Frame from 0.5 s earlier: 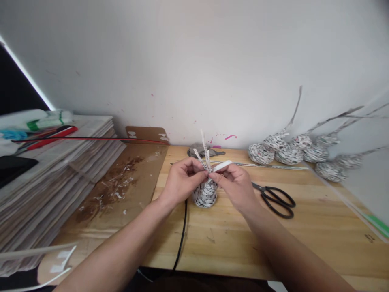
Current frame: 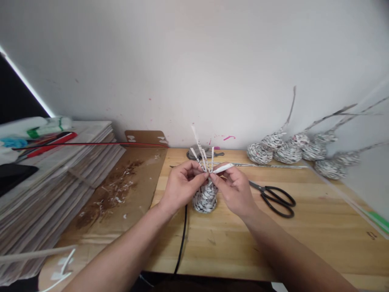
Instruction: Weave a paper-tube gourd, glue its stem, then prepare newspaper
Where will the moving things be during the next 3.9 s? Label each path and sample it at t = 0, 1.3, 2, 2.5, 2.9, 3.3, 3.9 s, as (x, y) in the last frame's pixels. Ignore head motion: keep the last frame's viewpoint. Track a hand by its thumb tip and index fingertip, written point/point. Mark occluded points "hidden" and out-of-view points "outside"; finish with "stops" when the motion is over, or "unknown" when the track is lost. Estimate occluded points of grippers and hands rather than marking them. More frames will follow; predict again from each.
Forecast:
woven paper-tube gourd: (205, 197) (208, 207) (210, 210) (209, 212) (209, 214) (210, 215) (206, 203)
left hand: (210, 174)/(204, 174) (212, 175)/(205, 173) (215, 178)/(208, 174) (213, 181)/(205, 174) (214, 180)/(206, 174) (220, 183)/(209, 180) (211, 173)/(199, 172)
right hand: (210, 174)/(213, 175) (210, 175)/(214, 177) (210, 178)/(215, 180) (207, 180)/(213, 181) (207, 180)/(213, 179) (213, 173)/(220, 180) (208, 177)/(209, 178)

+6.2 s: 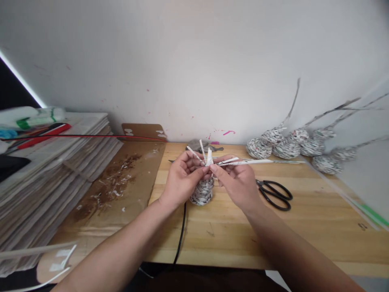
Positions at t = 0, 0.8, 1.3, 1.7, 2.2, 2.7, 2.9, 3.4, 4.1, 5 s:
woven paper-tube gourd: (202, 189) (190, 179) (190, 196) (191, 205) (191, 206) (192, 207) (194, 207) (194, 207) stops
black scissors: (272, 191) (254, 179) (268, 190) (245, 202) (250, 215) (237, 219) (237, 223) (235, 223) (239, 226) (245, 230)
left hand: (213, 167)/(202, 160) (196, 155)/(187, 148) (201, 169)/(197, 155) (203, 174)/(201, 160) (205, 176)/(203, 160) (209, 180)/(207, 166) (210, 180)/(206, 169) (212, 181)/(206, 171) (213, 183)/(207, 173) (214, 188)/(209, 178)
right hand: (210, 165)/(214, 165) (246, 177)/(248, 180) (271, 192)/(276, 192) (245, 207)/(243, 199) (240, 230)/(248, 212) (224, 221)/(234, 219) (224, 220)/(228, 226) (229, 216)/(224, 231) (221, 227)/(241, 236) (232, 225)/(241, 231)

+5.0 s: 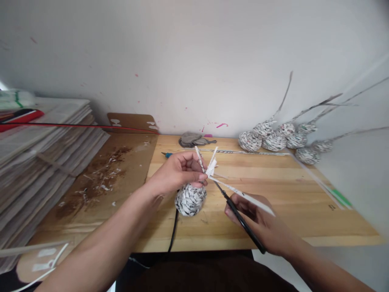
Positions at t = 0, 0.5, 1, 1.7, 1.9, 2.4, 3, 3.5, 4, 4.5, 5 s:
woven paper-tube gourd: (190, 200) (190, 199) (190, 199) (190, 200) (190, 201) (192, 187) (190, 169) (184, 159) (192, 175) stops
black scissors: (238, 216) (242, 216) (240, 215) (237, 214) (237, 214) (252, 177) (260, 170) stops
left hand: (209, 179)/(204, 169) (210, 179)/(204, 170) (210, 180)/(205, 172) (210, 181)/(206, 169) (211, 182)/(209, 171) (198, 161)/(193, 154) (180, 144)/(174, 139) (167, 134)/(161, 130) (190, 148)/(182, 142) (196, 154)/(186, 145) (193, 147)/(187, 147)

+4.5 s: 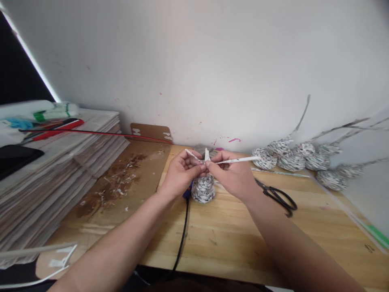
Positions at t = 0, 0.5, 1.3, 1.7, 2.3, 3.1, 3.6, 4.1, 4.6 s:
woven paper-tube gourd: (203, 187) (204, 186) (207, 190) (205, 188) (203, 187) (205, 192) (202, 185) (205, 185) (208, 177)
left hand: (210, 168)/(200, 158) (207, 162)/(201, 161) (211, 167)/(203, 162) (213, 168)/(208, 159) (209, 164)/(200, 165) (208, 163)/(199, 165) (207, 162)/(198, 165) (205, 164)/(204, 166) (207, 163)/(203, 164)

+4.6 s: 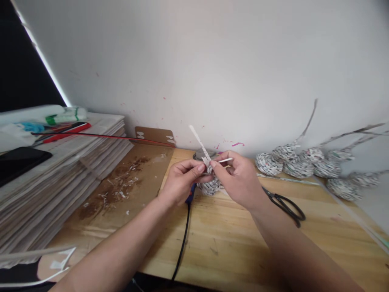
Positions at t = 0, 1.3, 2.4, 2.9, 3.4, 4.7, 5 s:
woven paper-tube gourd: (210, 182) (223, 179) (217, 183) (215, 187) (212, 187) (215, 183) (214, 180)
left hand: (209, 168)/(205, 169) (230, 156)/(221, 153) (225, 161)/(217, 160) (219, 158)/(209, 161) (219, 161)/(207, 159) (214, 157)/(208, 153) (214, 157)/(209, 153)
right hand: (210, 163)/(212, 165) (226, 155)/(228, 159) (221, 156)/(225, 163) (215, 159)/(219, 165) (215, 159)/(219, 164) (213, 158)/(214, 163) (213, 157)/(213, 161)

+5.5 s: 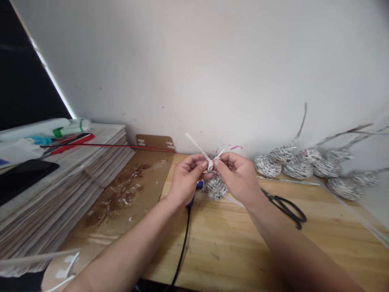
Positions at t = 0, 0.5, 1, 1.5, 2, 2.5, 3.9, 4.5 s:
woven paper-tube gourd: (215, 186) (214, 188) (213, 190) (213, 186) (207, 188) (206, 189) (208, 204) (210, 200)
left hand: (212, 163)/(209, 158) (212, 162)/(206, 165) (213, 167)/(206, 165) (214, 167)/(209, 162) (215, 166)/(212, 166) (217, 169)/(210, 168) (227, 196)/(219, 190) (222, 174)/(216, 175)
right hand: (212, 160)/(214, 166) (209, 163)/(211, 168) (211, 163)/(213, 168) (213, 160)/(215, 167) (213, 161)/(215, 168) (211, 165)/(214, 167) (211, 173)/(210, 178) (213, 162)/(214, 167)

